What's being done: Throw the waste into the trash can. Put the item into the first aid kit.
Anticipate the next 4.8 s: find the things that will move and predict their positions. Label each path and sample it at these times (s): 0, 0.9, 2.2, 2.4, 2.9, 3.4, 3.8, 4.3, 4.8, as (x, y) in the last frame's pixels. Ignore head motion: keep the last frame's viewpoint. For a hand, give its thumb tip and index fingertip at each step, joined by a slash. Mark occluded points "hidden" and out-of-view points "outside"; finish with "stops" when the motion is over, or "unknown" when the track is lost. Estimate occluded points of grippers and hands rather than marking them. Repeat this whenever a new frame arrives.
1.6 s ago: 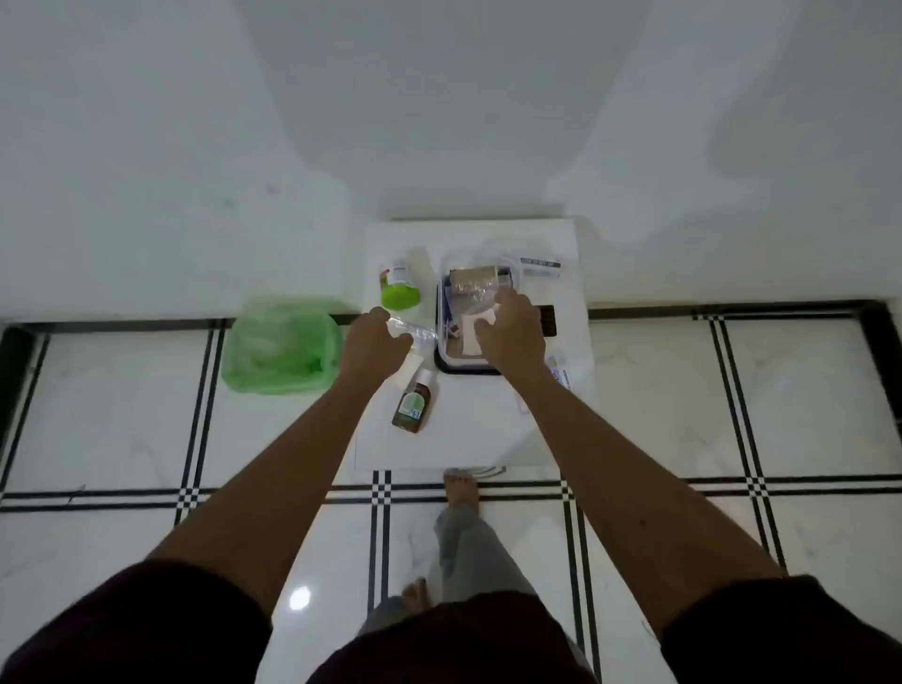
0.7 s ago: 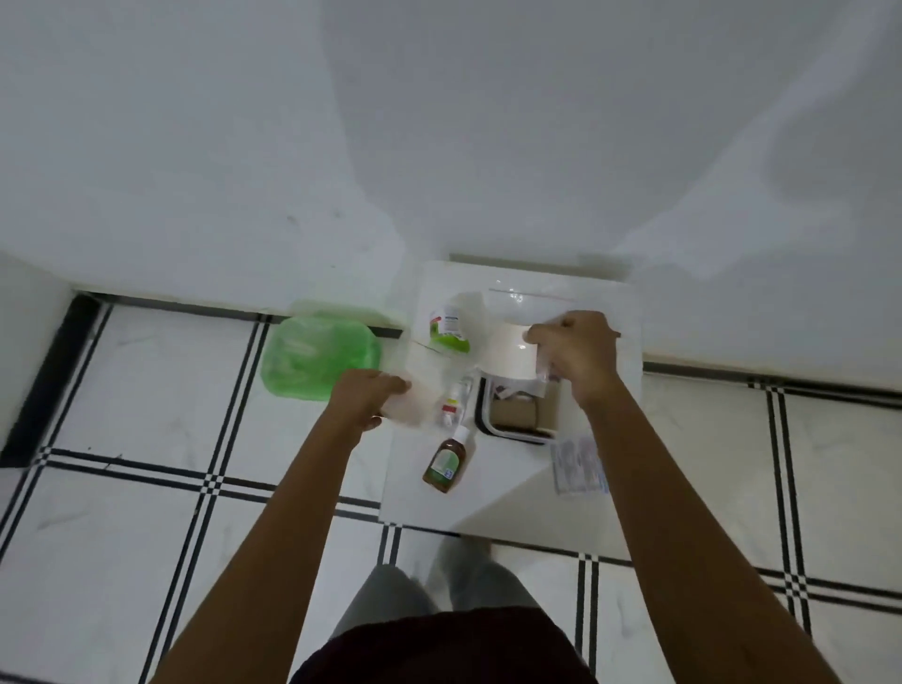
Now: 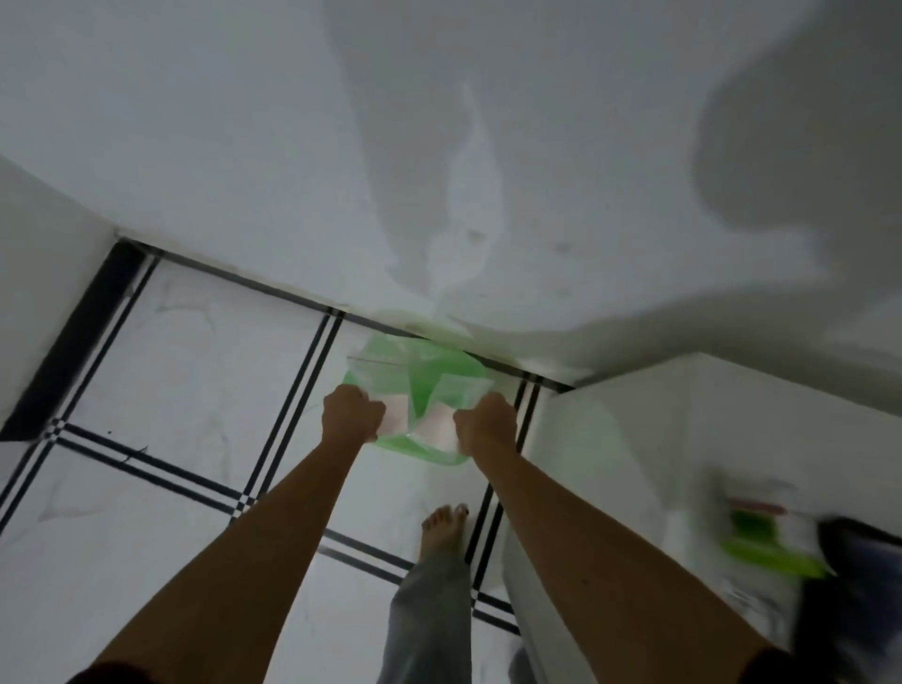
clear plastic wrapper with pale backing: (381, 396) hidden (423, 421) stops
white bottle with green cap: (768, 536) (768, 536) (768, 536) (768, 536) (768, 536) (768, 536) (768, 536) (758, 508) outside
left hand: (373, 415)/(369, 417) (415, 401)/(411, 393) outside outside outside outside (886, 678)/(864, 617) (759, 560)/(753, 459) outside
right hand: (461, 419)/(470, 415) (462, 411)/(462, 405) outside outside outside outside outside outside outside

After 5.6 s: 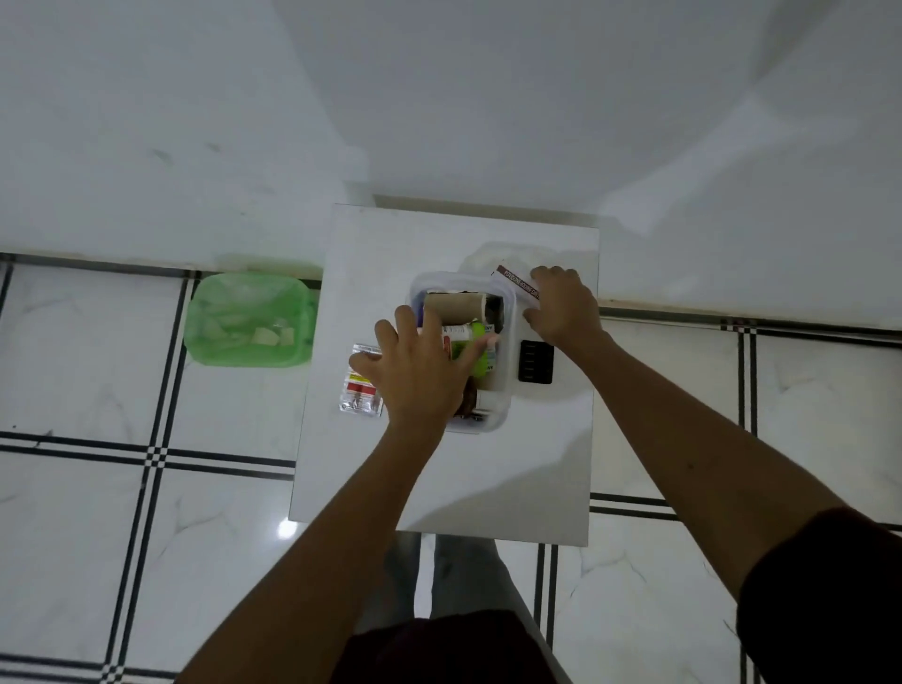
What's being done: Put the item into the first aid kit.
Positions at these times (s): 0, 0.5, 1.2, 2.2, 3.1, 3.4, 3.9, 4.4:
white bottle with green cap: (467, 348) (458, 349) (444, 350) stops
long white and red ointment box: (519, 283) (528, 283) (475, 354) (465, 367) stops
foil pill strip with red and yellow stripes: (361, 384) (361, 384) (361, 384) (365, 387) (456, 411) (452, 404) (443, 396) (443, 396)
dark blister pack: (536, 361) (536, 361) hidden (538, 355) (524, 316) (472, 300) (440, 304) (430, 303)
left hand: (489, 334)/(427, 331) (453, 373)/(449, 333) (427, 368)/(424, 331) (377, 400)/(351, 392) (458, 391)/(455, 382) (428, 385)/(432, 380) (402, 316)/(400, 320) (395, 320)/(387, 344)
right hand: (532, 308)/(538, 283) (516, 297)/(545, 282) (479, 366)/(497, 341) (513, 377)/(553, 362) (535, 328)/(553, 323) (495, 311)/(502, 303) (480, 298)/(476, 297) (506, 369)/(505, 367)

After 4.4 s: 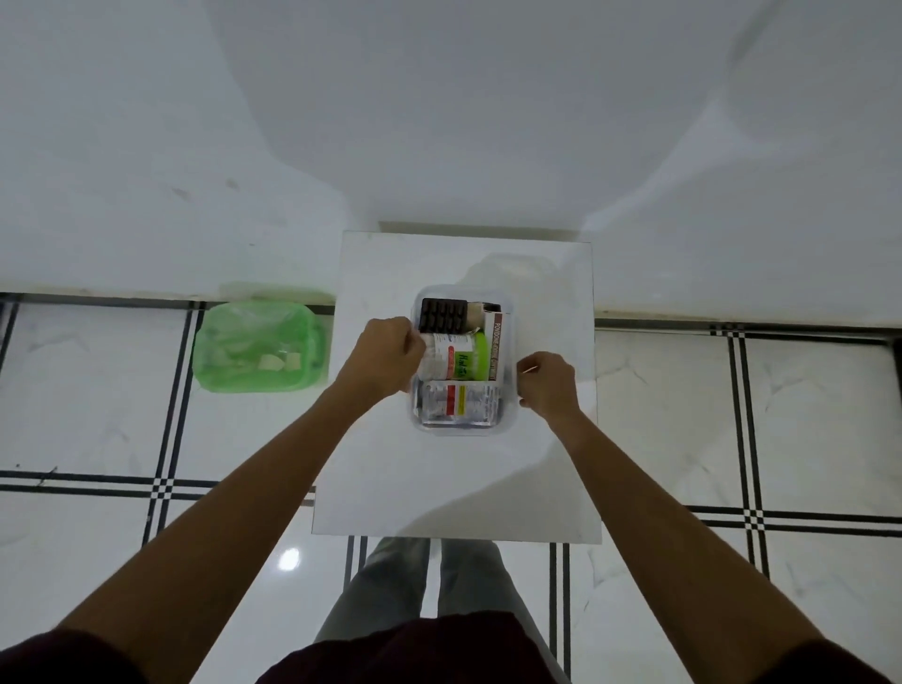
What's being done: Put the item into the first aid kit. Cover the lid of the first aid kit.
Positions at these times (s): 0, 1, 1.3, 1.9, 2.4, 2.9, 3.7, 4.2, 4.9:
dark-rimmed first aid lid: hidden hidden (479, 359) (459, 361) (460, 355) stops
clear plastic first aid box: (462, 360) (459, 359) (422, 382) hidden hidden hidden hidden hidden hidden
left hand: (411, 334)/(406, 356) (413, 335)/(410, 353) (450, 318)/(439, 341) (423, 334)/(397, 327) (419, 409)/(417, 416) (416, 405)/(414, 408) (415, 293)/(418, 306) (407, 280)/(407, 290) (417, 270)/(414, 289)
right hand: (515, 377)/(514, 376) (491, 351)/(500, 327) (433, 375)/(431, 369) (506, 385)/(517, 382) (496, 396)/(511, 387) (498, 394)/(512, 396) (498, 292)/(497, 308) (503, 278)/(498, 290) (497, 274)/(502, 290)

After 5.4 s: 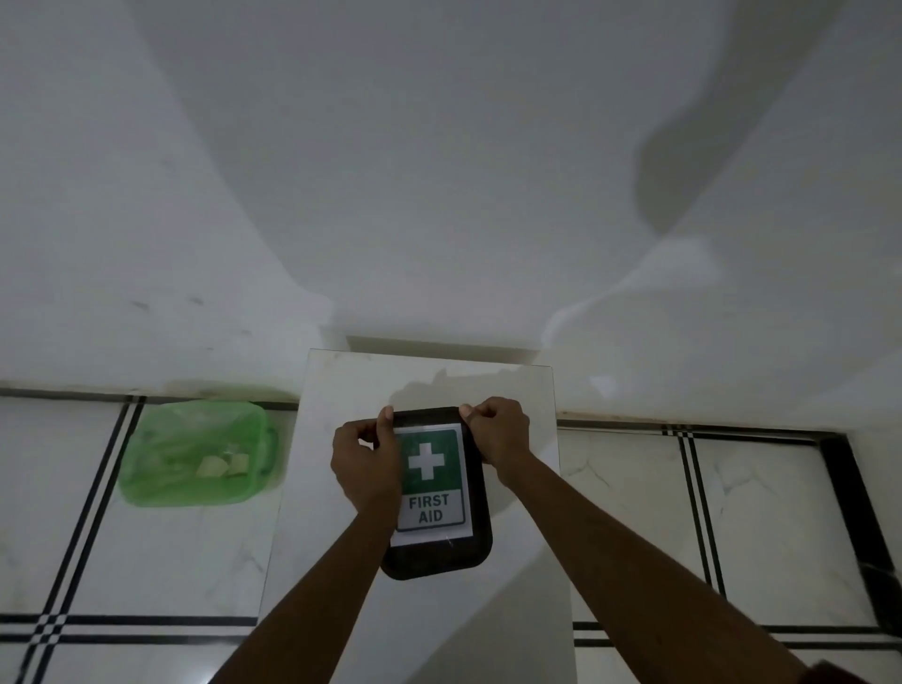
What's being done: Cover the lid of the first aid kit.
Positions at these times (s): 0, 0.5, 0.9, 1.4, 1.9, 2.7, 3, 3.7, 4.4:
dark-rimmed first aid lid: (431, 489) (427, 492) (428, 488) (428, 487) (429, 492) (429, 489) (430, 491) (430, 468) (427, 473)
left hand: (384, 410)/(379, 427) (403, 473)/(379, 430) (428, 491)/(395, 449) (429, 489)/(396, 444) (393, 500)/(349, 467) (377, 464)/(384, 479) (371, 437)/(380, 464) (384, 390)/(380, 396) (389, 432)/(368, 386)
right hand: (463, 406)/(469, 423) (450, 467)/(471, 425) (434, 492)/(465, 441) (430, 491)/(461, 440) (477, 494)/(512, 457) (476, 458)/(471, 480) (480, 441)/(475, 465) (471, 404)/(467, 414) (466, 441)/(484, 403)

